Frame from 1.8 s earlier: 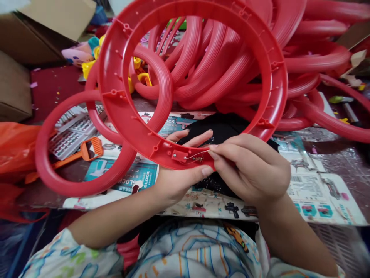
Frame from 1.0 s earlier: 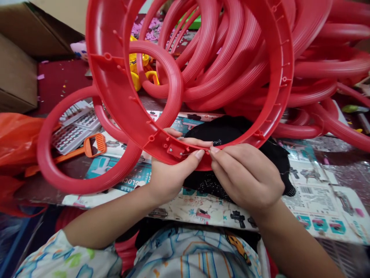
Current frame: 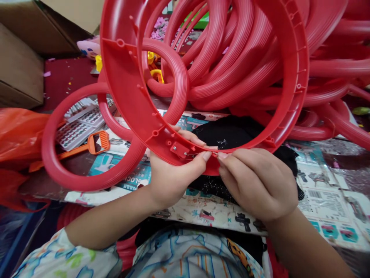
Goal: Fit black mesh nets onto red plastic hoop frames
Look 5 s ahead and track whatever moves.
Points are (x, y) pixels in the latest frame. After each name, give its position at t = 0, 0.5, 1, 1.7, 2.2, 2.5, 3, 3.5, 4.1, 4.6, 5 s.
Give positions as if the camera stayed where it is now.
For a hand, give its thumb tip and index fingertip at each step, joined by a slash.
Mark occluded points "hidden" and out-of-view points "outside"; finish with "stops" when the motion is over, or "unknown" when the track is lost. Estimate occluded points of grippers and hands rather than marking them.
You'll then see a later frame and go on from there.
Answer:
red plastic hoop frame: (207, 58) (217, 65) (216, 64) (213, 62) (220, 67) (226, 72) (214, 132) (205, 163) (215, 169) (215, 165) (222, 163)
thin copper wire: (214, 154) (216, 156) (218, 162) (222, 165) (222, 166) (221, 167) (222, 220) (208, 237) (219, 227) (223, 225) (224, 217)
left hand: (210, 149)/(186, 134) (212, 153)/(185, 133) (214, 156)/(188, 136) (217, 160)/(191, 139) (215, 161)/(192, 137) (213, 161)/(193, 139) (203, 209)/(182, 184) (183, 237)/(177, 241) (204, 236)/(214, 235) (206, 236)/(216, 236) (205, 228)/(211, 222)
right hand: (221, 162)/(217, 155) (226, 172)/(219, 166) (224, 177)/(219, 169) (227, 165)/(226, 169) (228, 160)/(228, 166) (230, 164)/(232, 163) (229, 219)/(231, 216) (220, 245)/(220, 246) (226, 234)/(223, 236) (232, 226)/(233, 233) (233, 219)/(234, 223)

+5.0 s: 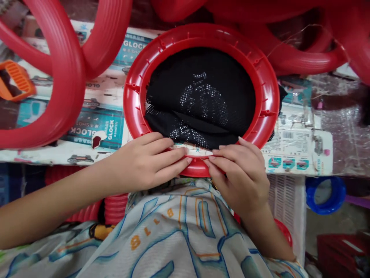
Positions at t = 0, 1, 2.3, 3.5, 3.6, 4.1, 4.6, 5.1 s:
red plastic hoop frame: (201, 99) (199, 92) (188, 93) (187, 93) (190, 91) (202, 92) (202, 97) (198, 100)
thin copper wire: (200, 158) (212, 155) (226, 153) (238, 147) (235, 148) (235, 146) (233, 150) (229, 158)
left hand: (179, 168)/(186, 163) (199, 151)/(191, 160) (200, 156)/(207, 157) (196, 158)/(210, 162) (196, 154)/(211, 155) (222, 151)/(210, 154) (217, 156)/(205, 160) (200, 162)/(191, 167)
right hand: (209, 159)/(209, 162) (216, 155)/(219, 160) (232, 154)/(233, 157) (246, 146)/(245, 144) (243, 145)/(242, 147) (245, 145)/(241, 145) (248, 154)/(239, 154) (239, 155)/(237, 158)

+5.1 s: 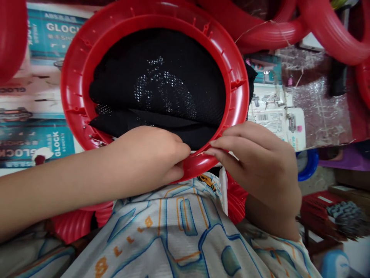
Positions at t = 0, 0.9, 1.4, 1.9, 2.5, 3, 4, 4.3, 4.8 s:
red plastic hoop frame: (156, 88) (147, 86) (145, 84) (152, 81) (154, 85) (155, 82) (147, 81) stops
thin copper wire: (203, 150) (204, 150) (206, 149) (206, 147) (214, 147) (205, 143) (205, 136) (201, 138) (201, 141)
left hand: (175, 159)/(165, 167) (181, 157)/(182, 160) (180, 159)/(194, 156) (190, 158)/(188, 152) (203, 148)/(192, 155) (184, 148)/(178, 161) (193, 145)/(182, 150) (198, 143)/(184, 150) (195, 144)/(171, 151)
right hand: (212, 146)/(211, 149) (212, 143)/(216, 152) (211, 144)/(222, 155) (211, 141)/(218, 150) (219, 153)/(217, 160) (212, 141)/(215, 142) (211, 144)/(200, 136) (210, 140)/(199, 142) (208, 137)/(208, 138)

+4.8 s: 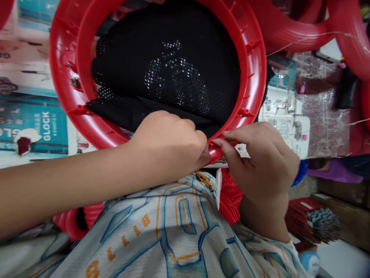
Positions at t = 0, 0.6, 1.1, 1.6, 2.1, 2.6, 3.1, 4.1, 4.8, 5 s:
red plastic hoop frame: (159, 66) (172, 75) (169, 74) (168, 74) (170, 69) (168, 69) (170, 67) (163, 65) (158, 64) (154, 66)
thin copper wire: (211, 141) (204, 149) (207, 150) (208, 149) (214, 146) (215, 141) (213, 147) (214, 143) (212, 146) (212, 146)
left hand: (204, 144)/(176, 148) (186, 157)/(172, 153) (198, 146)/(182, 152) (192, 146)/(175, 151) (200, 145)/(183, 148) (198, 140)/(182, 147) (198, 146)/(185, 150) (201, 144)/(183, 150) (206, 140)/(185, 152) (204, 146)/(184, 155)
right hand: (219, 137)/(222, 139) (213, 153)/(208, 145) (213, 158)/(204, 154) (215, 150)/(216, 147) (221, 150)/(219, 144) (223, 142)/(221, 139) (218, 154)/(212, 151) (222, 142)/(219, 140) (220, 143)/(221, 140) (221, 144)/(222, 141)

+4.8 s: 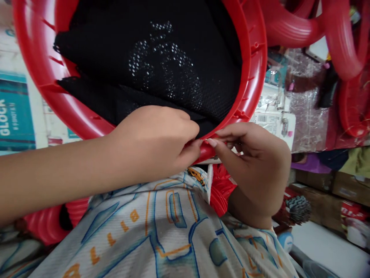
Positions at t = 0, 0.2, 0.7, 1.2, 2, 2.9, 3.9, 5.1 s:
red plastic hoop frame: (143, 45) (140, 47) (142, 47) (145, 47) (147, 53) (152, 56) (141, 50) (134, 54)
thin copper wire: (205, 141) (205, 141) (208, 142) (216, 142) (209, 139) (206, 140) (211, 135) (196, 150)
left hand: (198, 135)/(177, 148) (197, 141)/(176, 150) (200, 138)/(175, 147) (204, 140)/(177, 144) (180, 151)/(146, 144) (199, 143)/(187, 148) (197, 135)/(185, 151) (184, 147)/(181, 151)
right hand: (213, 138)/(214, 135) (214, 139)/(215, 136) (222, 139)/(217, 136) (228, 139)/(223, 131) (216, 138)/(219, 128) (220, 134)/(217, 121) (225, 131)/(221, 115) (204, 152)/(198, 138)

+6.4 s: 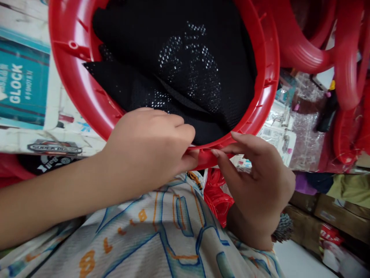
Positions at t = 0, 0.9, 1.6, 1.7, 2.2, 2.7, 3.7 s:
left hand: (194, 139)/(175, 149) (195, 146)/(177, 157) (185, 151)/(165, 145) (192, 150)/(183, 143) (190, 144)/(178, 156) (184, 140)/(178, 154) (188, 142)/(179, 152)
right hand: (219, 150)/(230, 130) (214, 155)/(223, 128) (212, 157)/(217, 137) (211, 156)/(215, 136) (216, 152)/(222, 132) (213, 154)/(218, 127) (209, 153)/(221, 127)

